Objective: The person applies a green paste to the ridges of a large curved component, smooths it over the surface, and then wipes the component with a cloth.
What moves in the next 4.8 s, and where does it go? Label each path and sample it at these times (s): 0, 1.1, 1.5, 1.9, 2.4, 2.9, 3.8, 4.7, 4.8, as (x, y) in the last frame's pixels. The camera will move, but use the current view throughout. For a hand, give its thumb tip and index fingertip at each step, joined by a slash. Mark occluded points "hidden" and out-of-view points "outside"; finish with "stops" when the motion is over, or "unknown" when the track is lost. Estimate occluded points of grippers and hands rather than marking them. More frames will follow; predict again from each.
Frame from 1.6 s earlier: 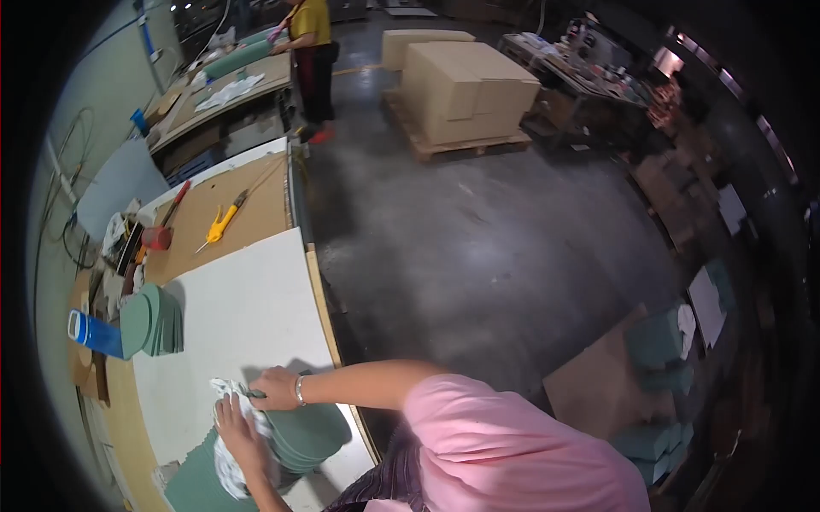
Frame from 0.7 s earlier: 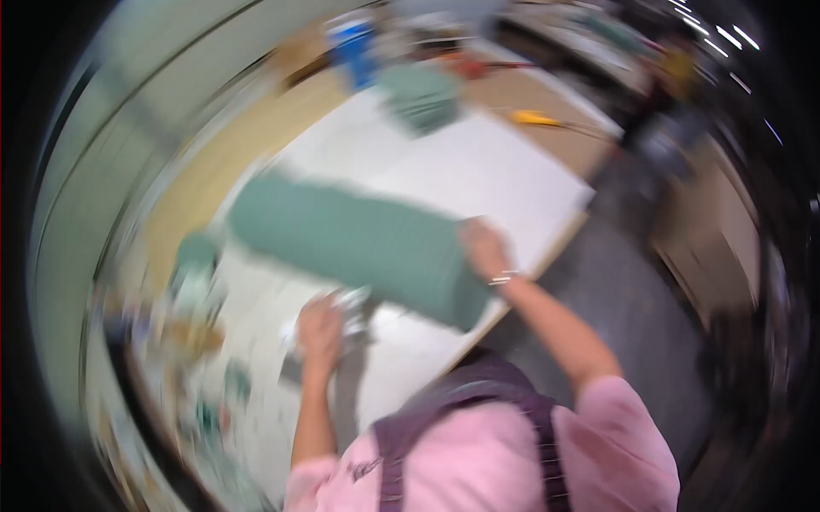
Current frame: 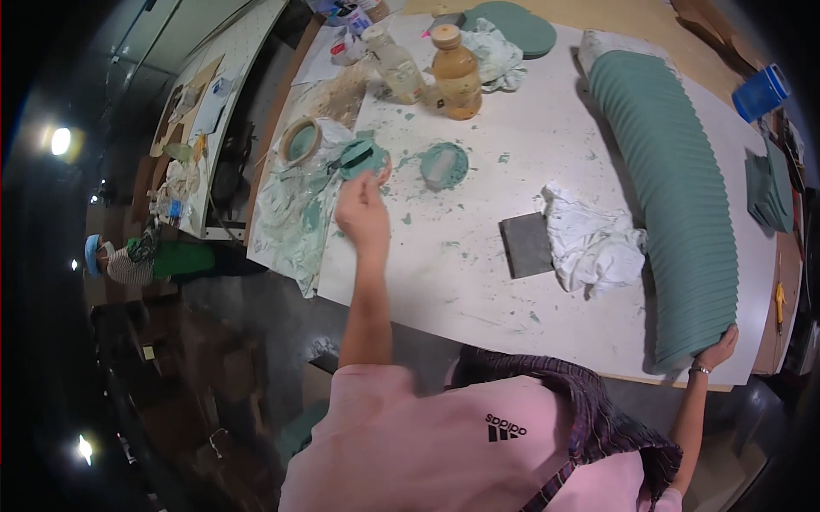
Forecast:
long stack of green rounded boards: (679, 195) (682, 198) (681, 197) (681, 197) (682, 197) (682, 197) (682, 198) (688, 206) (678, 214)
paste-covered spatula: (357, 156) (431, 181) (433, 170) (422, 172) (414, 177) (414, 176) (416, 174) (425, 178) (426, 178)
small green-stained block: (441, 166) (442, 165) (435, 159) (417, 153) stops
left hand: (373, 178)/(372, 172) (422, 190)/(426, 185) (428, 184)/(426, 178) (407, 182)/(409, 178) (404, 186)/(405, 186) (404, 187)/(405, 188) (402, 184)/(404, 183) (412, 190)/(414, 187) (415, 189)/(410, 185)

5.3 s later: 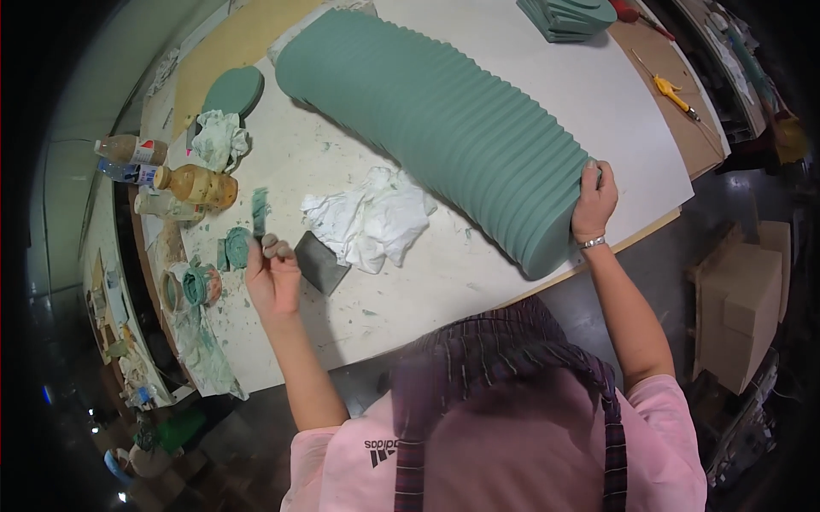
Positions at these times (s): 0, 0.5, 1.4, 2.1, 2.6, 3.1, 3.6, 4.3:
long stack of green rounded boards: (438, 125) (467, 139) (490, 139) (491, 143) (478, 139) (458, 137) (451, 134) (453, 130)
paste-covered spatula: (260, 218) (388, 188) (552, 131) (532, 129) (504, 168) (429, 160) (436, 112) (467, 95)
left hand: (251, 241)/(258, 234) (367, 213)/(369, 190) (531, 126)/(532, 124) (510, 124)/(508, 124) (479, 168)/(478, 164) (410, 178)/(412, 167) (415, 126)/(420, 125) (440, 99)/(439, 102)
right hand: (589, 162)/(587, 169) (572, 192)/(574, 165) (564, 203)/(572, 170) (563, 203)/(572, 170) (561, 203)/(569, 173) (563, 204)/(571, 173) (569, 207)/(575, 175) (572, 207)/(575, 176)

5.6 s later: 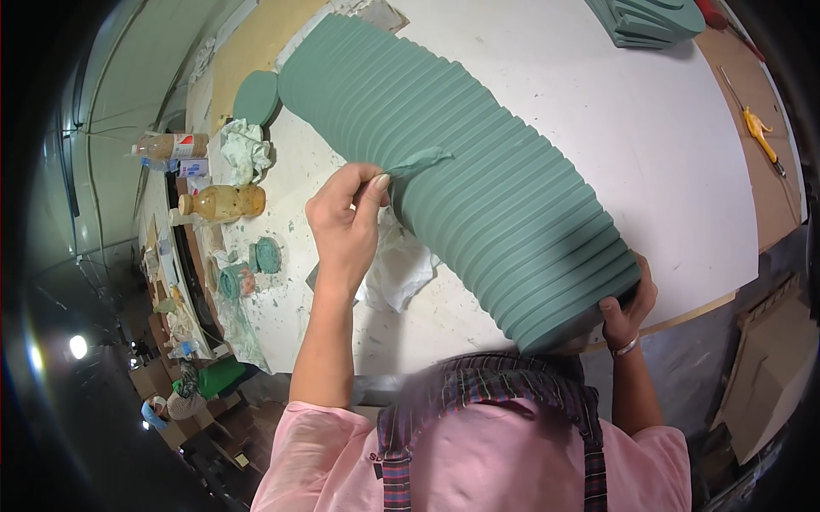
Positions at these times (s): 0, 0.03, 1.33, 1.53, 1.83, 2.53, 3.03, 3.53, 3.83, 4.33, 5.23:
paste-covered spatula: (414, 164) (414, 164) (419, 153) (425, 161) (437, 161) (427, 166) (429, 172) (437, 163) (440, 157) (444, 157) (389, 217)
left hand: (383, 176)/(383, 180) (382, 176)/(382, 180) (387, 170)/(386, 172) (387, 177)/(386, 177) (405, 174)/(405, 174) (391, 182)/(390, 181) (394, 182)/(393, 182) (399, 178)/(397, 177) (403, 170)/(401, 170) (400, 167)/(402, 163) (371, 239)/(371, 241)

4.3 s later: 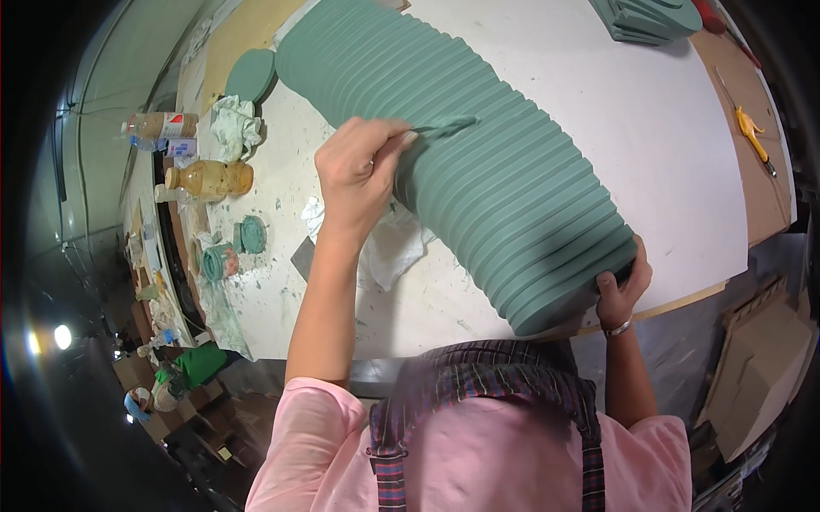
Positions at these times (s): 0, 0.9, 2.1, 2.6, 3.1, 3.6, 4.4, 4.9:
long stack of green rounded boards: (461, 151) (468, 149) (471, 152) (473, 151) (473, 139) (473, 130) (458, 131) (461, 134)
paste-covered spatula: (442, 128) (382, 189) (427, 177) (411, 216) (386, 202) (354, 157) (395, 131) (412, 115)
left hand: (397, 136)/(399, 132) (363, 211)/(362, 213) (394, 191)/(391, 197) (386, 229)/(383, 233) (362, 215)/(361, 220) (333, 172)/(333, 176) (371, 137)/(359, 143) (381, 118)/(370, 121)
right hand: (599, 270)/(617, 229) (605, 268)/(623, 228) (610, 260)/(622, 231) (617, 259)/(626, 232) (622, 259)/(629, 226) (625, 264)/(633, 241) (624, 270)/(632, 253) (622, 272)/(630, 253)

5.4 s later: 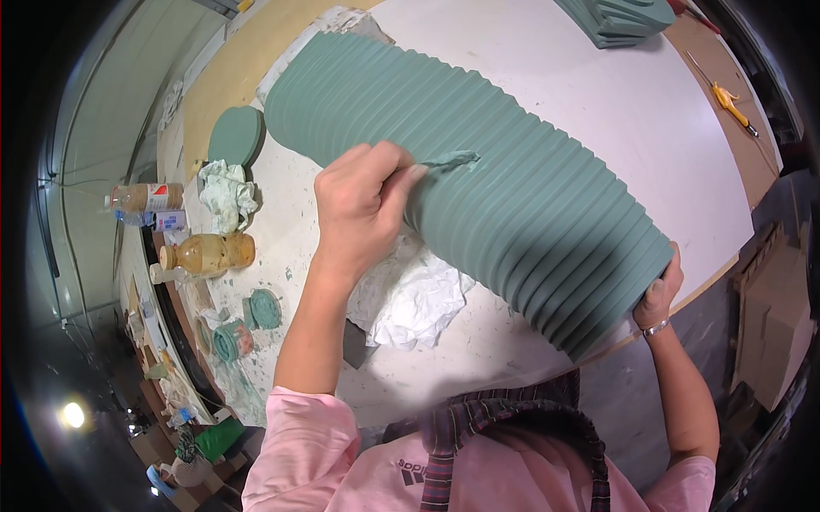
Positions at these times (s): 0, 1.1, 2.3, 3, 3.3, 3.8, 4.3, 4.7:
long stack of green rounded boards: (474, 179) (474, 181) (475, 176) (471, 180) (473, 176) (470, 160) (477, 156) (484, 153)
paste-covered spatula: (446, 161) (432, 168) (465, 75) (482, 85) (368, 95) (324, 165) (329, 184) (361, 206)
left hand: (408, 167)/(400, 172) (395, 174)/(386, 182) (444, 77)/(429, 78) (454, 84)/(440, 88) (346, 116)/(343, 128) (310, 183)/(310, 191) (319, 200)/(316, 208) (347, 221)/(342, 227)
right hand: (658, 278)/(653, 252) (659, 278)/(653, 251) (657, 277)/(652, 257) (655, 277)/(648, 252) (657, 278)/(652, 255) (661, 277)/(655, 257) (664, 277)/(659, 248) (666, 276)/(663, 238)

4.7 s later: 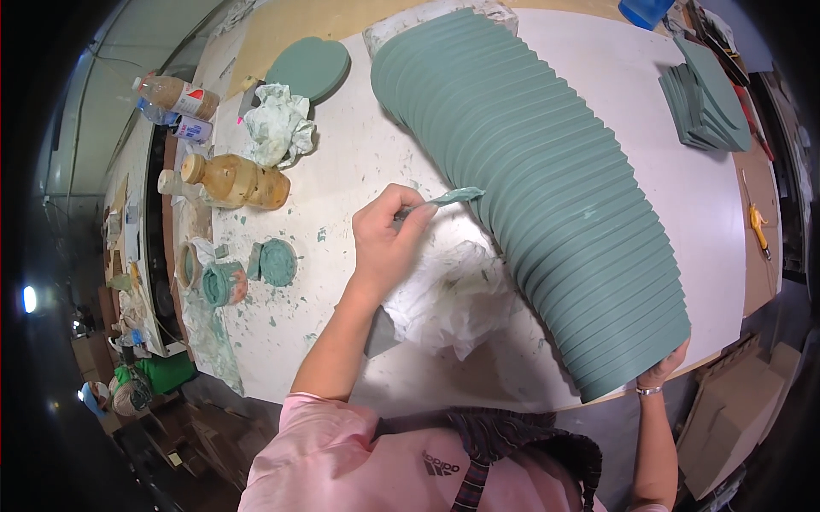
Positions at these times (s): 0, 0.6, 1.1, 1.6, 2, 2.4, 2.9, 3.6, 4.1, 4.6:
long stack of green rounded boards: (553, 189) (556, 180) (556, 179) (559, 181) (555, 182) (544, 186) (543, 193) (538, 196) (539, 192) (541, 190)
paste-covered spatula: (450, 198) (431, 174) (391, 144) (390, 131) (413, 89) (448, 58) (461, 49) (484, 37) (420, 53) (424, 52)
left hand: (428, 207)/(420, 211) (412, 188)/(406, 191) (378, 159)/(374, 166) (376, 145)/(373, 152) (391, 100)/(388, 108) (425, 60)/(415, 68) (441, 49)/(427, 54) (462, 36)/(446, 40) (398, 55)/(387, 65) (404, 54)/(391, 65)
right hand: (673, 351)/(673, 318) (672, 346)/(674, 318) (670, 347)/(672, 322) (672, 348)/(674, 324) (672, 349)/(673, 327) (673, 342)/(667, 339) stops

